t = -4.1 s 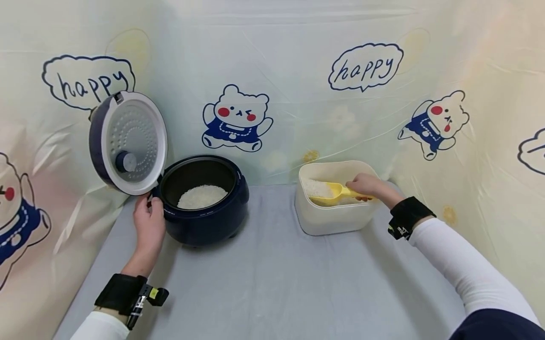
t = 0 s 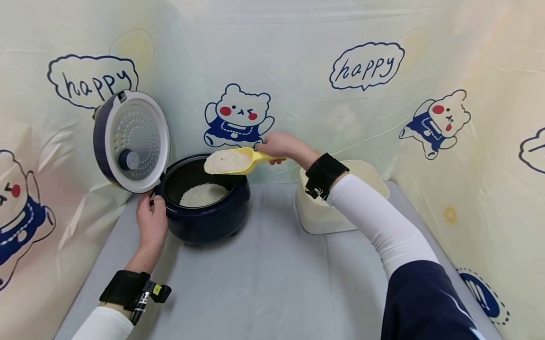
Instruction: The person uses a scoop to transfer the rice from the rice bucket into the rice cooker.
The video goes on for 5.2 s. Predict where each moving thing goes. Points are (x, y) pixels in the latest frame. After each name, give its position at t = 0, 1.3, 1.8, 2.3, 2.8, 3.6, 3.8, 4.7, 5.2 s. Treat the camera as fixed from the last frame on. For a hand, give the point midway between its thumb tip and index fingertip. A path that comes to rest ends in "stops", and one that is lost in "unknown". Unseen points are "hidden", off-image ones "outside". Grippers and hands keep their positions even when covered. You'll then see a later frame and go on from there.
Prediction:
yellow plastic scoop: (242, 161) (229, 158) (224, 159) (218, 159) (219, 160) (246, 161) (266, 158) (345, 172) (366, 189)
right hand: (253, 155) (242, 152) (236, 150) (227, 150) (227, 152) (263, 159) (282, 160) (357, 177) (373, 178)

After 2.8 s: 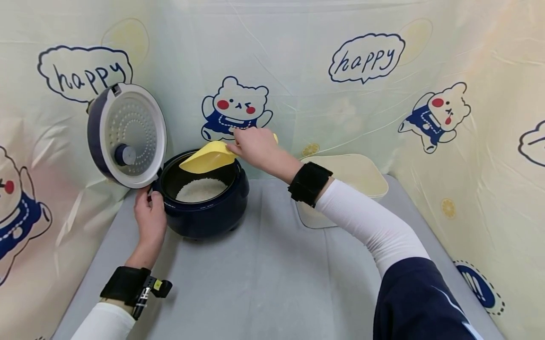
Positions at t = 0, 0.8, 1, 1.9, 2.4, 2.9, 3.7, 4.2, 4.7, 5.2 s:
yellow plastic scoop: (217, 155) (244, 156) (264, 153) (344, 167) (365, 184) (369, 185) (352, 192) (346, 194) stops
right hand: (225, 147) (262, 154) (281, 155) (356, 172) (372, 173) (368, 171) (354, 186) (350, 189) stops

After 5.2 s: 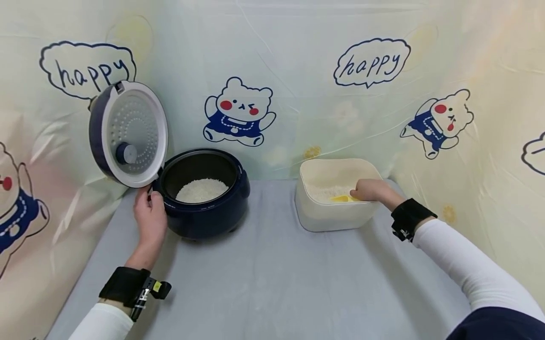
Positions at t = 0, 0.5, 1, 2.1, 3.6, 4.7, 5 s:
yellow plastic scoop: (346, 198) (344, 198) (345, 195) (350, 183) (325, 164) (243, 159) (238, 160)
right hand: (349, 196) (347, 196) (350, 194) (359, 186) (334, 166) (255, 156) (247, 157)

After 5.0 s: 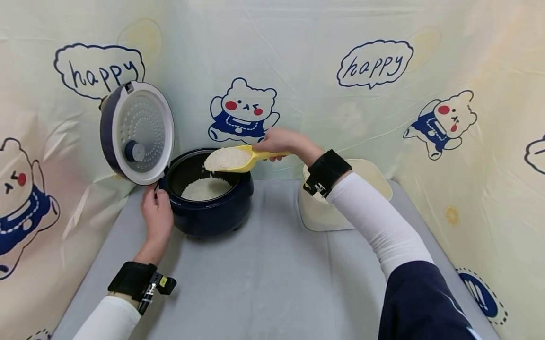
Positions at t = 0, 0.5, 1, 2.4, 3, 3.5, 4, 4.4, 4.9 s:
yellow plastic scoop: (242, 159) (235, 158) (231, 154) (261, 154) (318, 165) (356, 176) (371, 186) (364, 193) (352, 195)
right hand: (251, 156) (245, 155) (238, 151) (276, 157) (332, 170) (368, 179) (378, 179) (368, 189) (356, 192)

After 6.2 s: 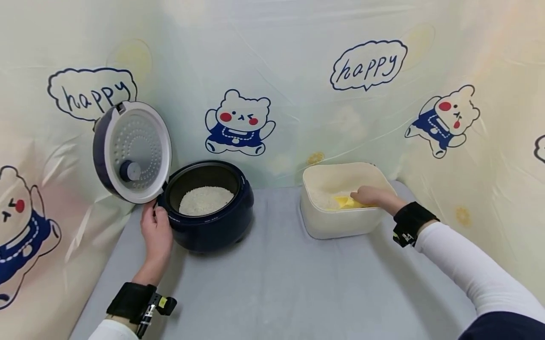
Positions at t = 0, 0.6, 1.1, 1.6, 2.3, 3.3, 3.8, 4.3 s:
yellow plastic scoop: (347, 201) (341, 199) (342, 193) (346, 188) (353, 182) (322, 173) (283, 170) (248, 165)
right hand: (347, 198) (345, 198) (350, 192) (358, 190) (363, 187) (332, 177) (294, 172) (258, 165)

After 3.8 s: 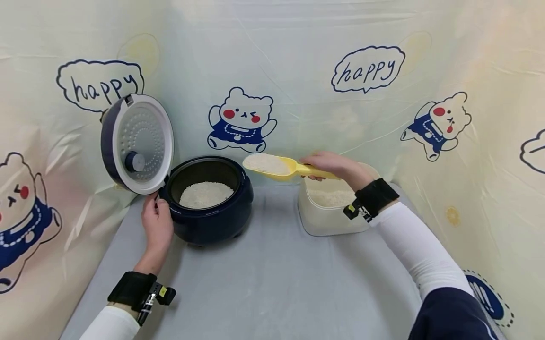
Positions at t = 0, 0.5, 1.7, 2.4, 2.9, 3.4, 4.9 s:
yellow plastic scoop: (284, 167) (250, 161) (238, 157) (228, 155) (222, 154) (235, 160) (367, 175)
right hand: (294, 169) (260, 162) (250, 159) (240, 157) (238, 157) (250, 167) (372, 176)

